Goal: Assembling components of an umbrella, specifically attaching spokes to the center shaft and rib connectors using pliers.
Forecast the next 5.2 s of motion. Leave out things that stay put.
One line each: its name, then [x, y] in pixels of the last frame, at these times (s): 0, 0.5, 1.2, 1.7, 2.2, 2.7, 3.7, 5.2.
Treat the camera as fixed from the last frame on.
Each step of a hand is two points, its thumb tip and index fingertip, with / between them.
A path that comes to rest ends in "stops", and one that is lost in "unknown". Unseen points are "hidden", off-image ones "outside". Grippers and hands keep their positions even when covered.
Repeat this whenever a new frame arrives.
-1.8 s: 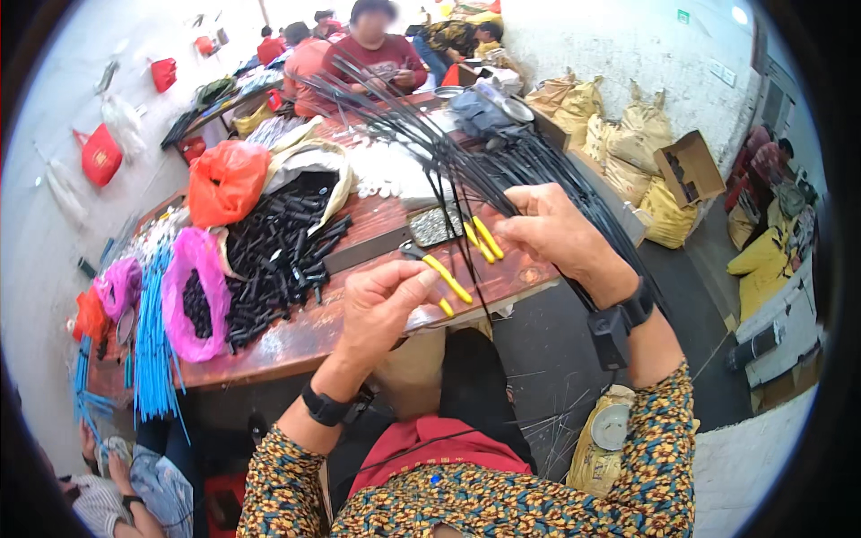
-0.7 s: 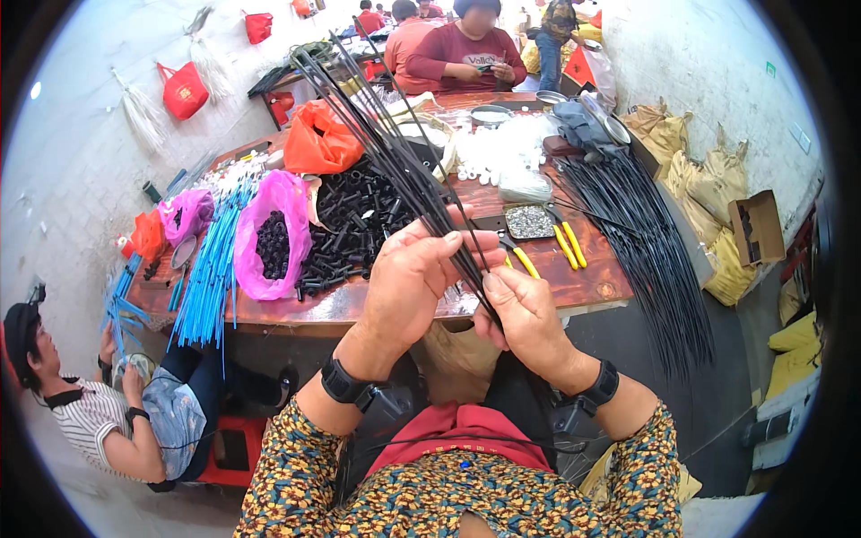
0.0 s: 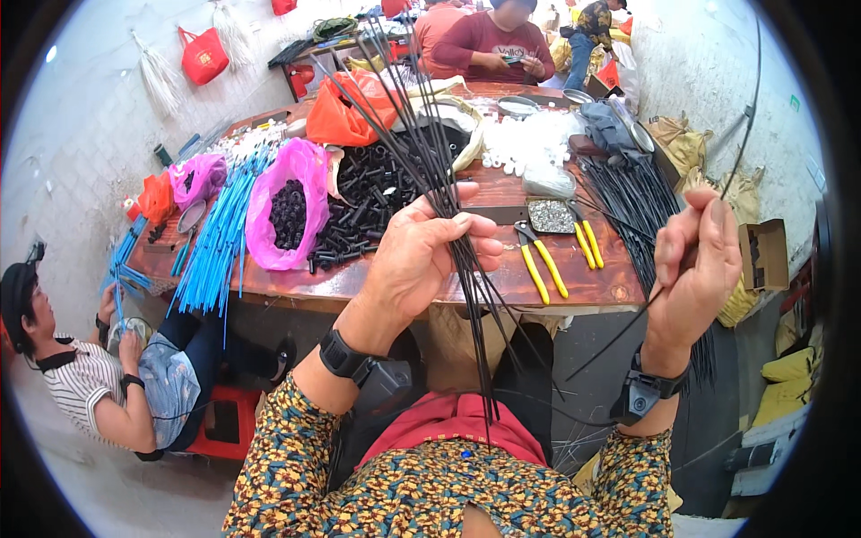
bundle of black umbrella ribs: [447, 208] [446, 220] [436, 242] [428, 245] [424, 252] [400, 259] [450, 261] [486, 248]
left hand: [461, 215]/[474, 196] [464, 231]/[481, 210] [454, 253]/[475, 227] [438, 266]/[462, 226] [432, 279]/[454, 240] [425, 269]/[438, 260] [437, 294]/[465, 253] [449, 230]/[477, 221]
right hand: [720, 200]/[688, 196] [467, 289]/[464, 290] [492, 292]/[491, 302] [449, 302]/[445, 309] [449, 301]/[437, 296] [648, 184]/[625, 197] [452, 327]/[453, 329] [489, 256]/[495, 271]

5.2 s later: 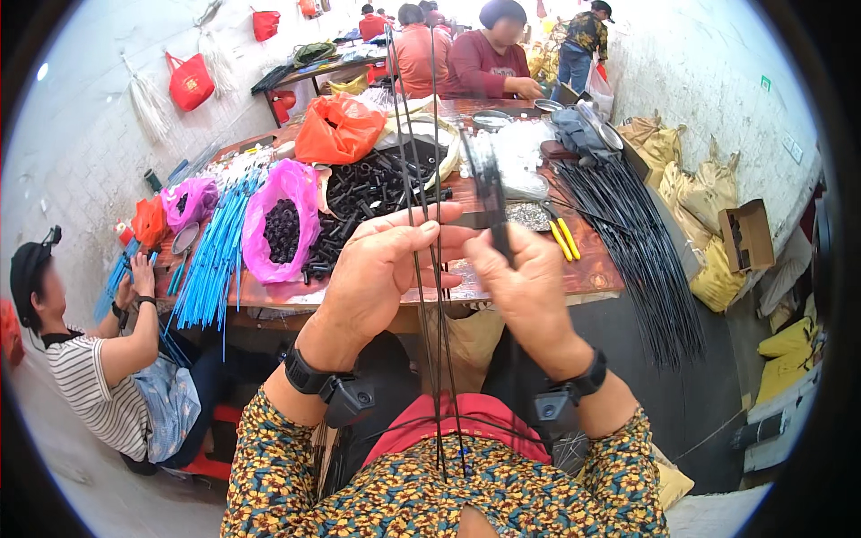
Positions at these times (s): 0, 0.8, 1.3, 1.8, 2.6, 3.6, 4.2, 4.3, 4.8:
bundle of black umbrella ribs: [464, 235] [430, 206] [446, 239] [396, 240] [428, 217] [470, 239] [439, 232] [436, 220] [461, 174]
left hand: [431, 220]/[455, 214] [448, 206]/[469, 205] [456, 212]/[465, 187] [409, 247]/[427, 217] [456, 243]/[454, 193] [487, 248]/[497, 207] [464, 241]/[481, 228] [461, 233]/[477, 219] [471, 155]/[482, 154]
right hand: [467, 242]/[474, 257] [443, 246]/[455, 247] [473, 273]/[474, 265] [581, 138]/[579, 151] [524, 286]/[512, 278] [477, 314]/[456, 304] [450, 347]/[438, 342] [452, 335]/[447, 335] [460, 244]/[462, 246]

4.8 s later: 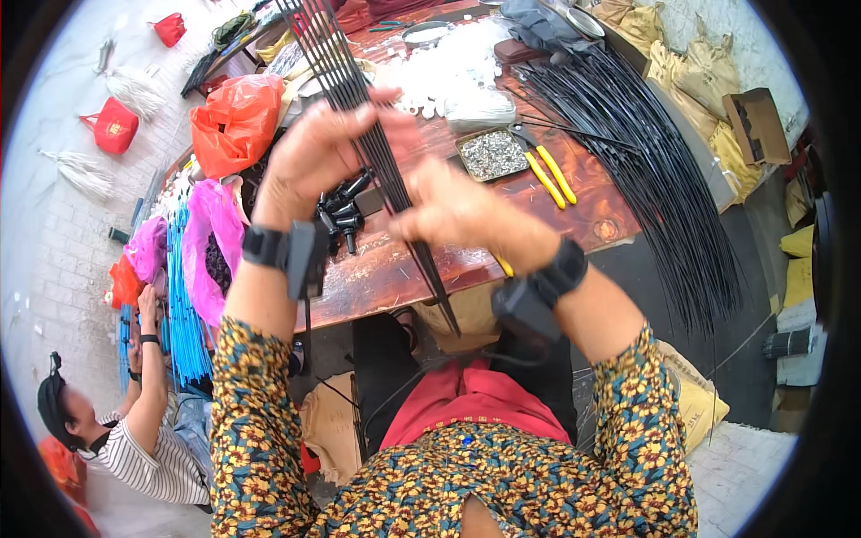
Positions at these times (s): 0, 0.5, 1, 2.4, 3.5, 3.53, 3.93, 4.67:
bundle of black umbrella ribs: [370, 141] [401, 270] [408, 274] [383, 260] [386, 258] [386, 260] [382, 269] hidden
thin silver wire: hidden hidden hidden hidden [461, 106] [455, 112] [388, 191] [383, 184]
left hand: [370, 114]/[397, 98] [428, 314]/[439, 287] [365, 248]/[362, 181] [352, 224]/[375, 207] [363, 220]/[384, 211] [361, 218]/[382, 208] [362, 195]/[386, 181] unknown
right hand: [400, 236]/[405, 235] [432, 328]/[433, 322] [438, 326]/[438, 323] [451, 161]/[457, 159] [469, 106]/[470, 102] [462, 112]/[464, 106] [449, 202]/[402, 182] [458, 203]/[400, 179]

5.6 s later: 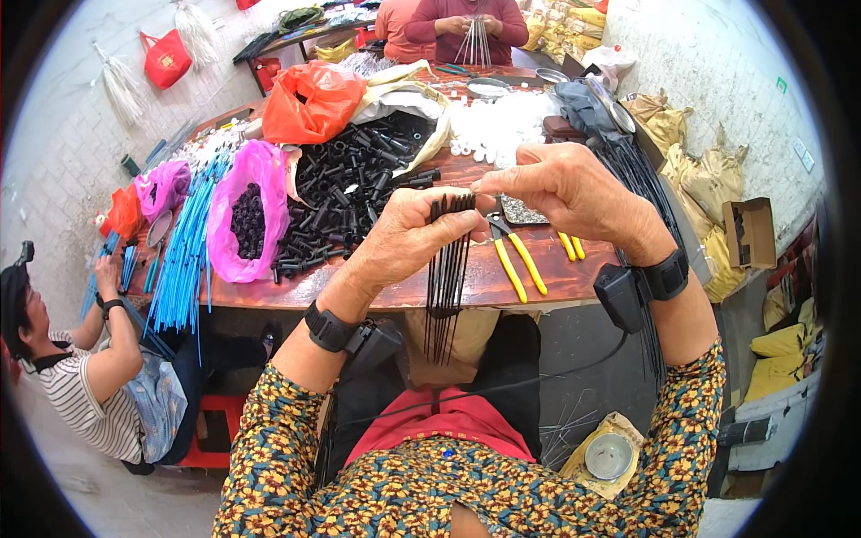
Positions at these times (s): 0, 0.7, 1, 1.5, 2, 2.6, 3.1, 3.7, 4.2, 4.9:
bundle of black umbrella ribs: [447, 273] [445, 270] [446, 274] [448, 274] [446, 274] [447, 271] [448, 269] [441, 264] [430, 274] [424, 296]
thin silver wire: [474, 192] [462, 194] [460, 193] [445, 193] [444, 190] [450, 187] [444, 190] [441, 191] [410, 220] [418, 286]
left hand: [477, 218]/[489, 209] [465, 217]/[479, 209] [472, 218]/[483, 213] [469, 219]/[475, 215] [468, 222]/[472, 215] [472, 219]/[484, 211] [469, 215]/[484, 212] [461, 196]/[467, 212] [445, 247]/[444, 207] [460, 264]/[454, 217]
right hand: [521, 191]/[485, 188] [505, 207]/[468, 190] [496, 210]/[473, 185] [507, 205]/[455, 189] [494, 206]/[452, 185] [498, 202]/[466, 164] [472, 203]/[447, 159] [428, 293]/[445, 275] [415, 298]/[421, 281] [419, 321]/[409, 291]

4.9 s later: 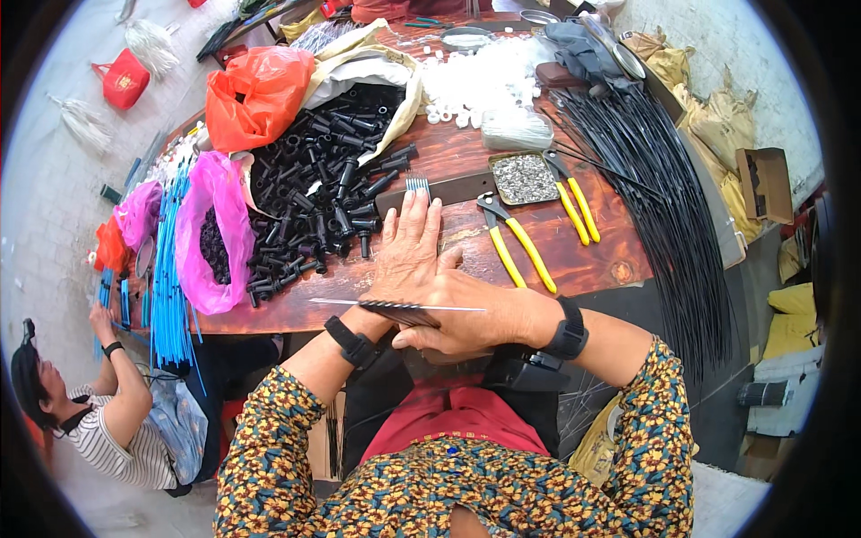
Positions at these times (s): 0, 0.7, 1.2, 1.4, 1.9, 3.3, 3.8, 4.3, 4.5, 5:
bundle of black umbrella ribs: [410, 307] [418, 304] [419, 307] [426, 301] [433, 292] hidden [437, 307] stops
thin silver wire: [397, 305] [412, 291] [411, 303] [422, 280] [438, 320] hidden [468, 350] [489, 341] [502, 336] [508, 339]
right hand: [402, 348]/[387, 313] [433, 343]/[418, 328] [435, 343]/[399, 322] [465, 351]/[415, 309] [531, 129]/[530, 127] [475, 177]/[442, 170] [464, 172]/[437, 172] stops

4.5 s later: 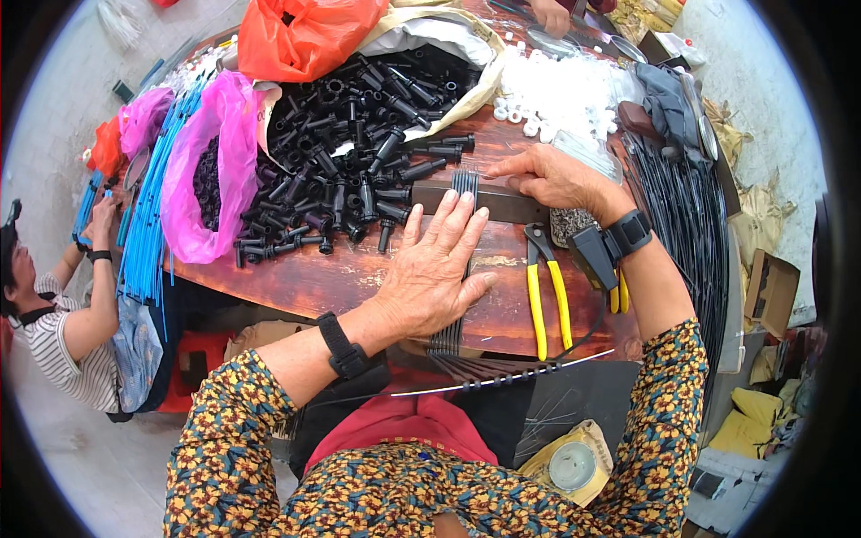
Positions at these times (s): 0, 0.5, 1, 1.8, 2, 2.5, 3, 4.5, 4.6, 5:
thin silver wire: [504, 377] [510, 383] [516, 389] [521, 385] [527, 378] [529, 386] [514, 372] [519, 362] [519, 362] hidden
thin silver wire: [480, 174] [479, 172] [480, 172] [480, 169] [481, 167] [473, 169] [467, 157] [495, 168] [495, 169] [484, 168]
right hand: [518, 186]/[489, 175] [518, 186]/[489, 174] [518, 181]/[491, 171] [510, 171]/[486, 164] [515, 171]/[492, 161] [499, 179]/[482, 170] [488, 163]/[481, 145] [532, 174]/[524, 167] [530, 176]/[520, 168] [528, 183]/[506, 165]

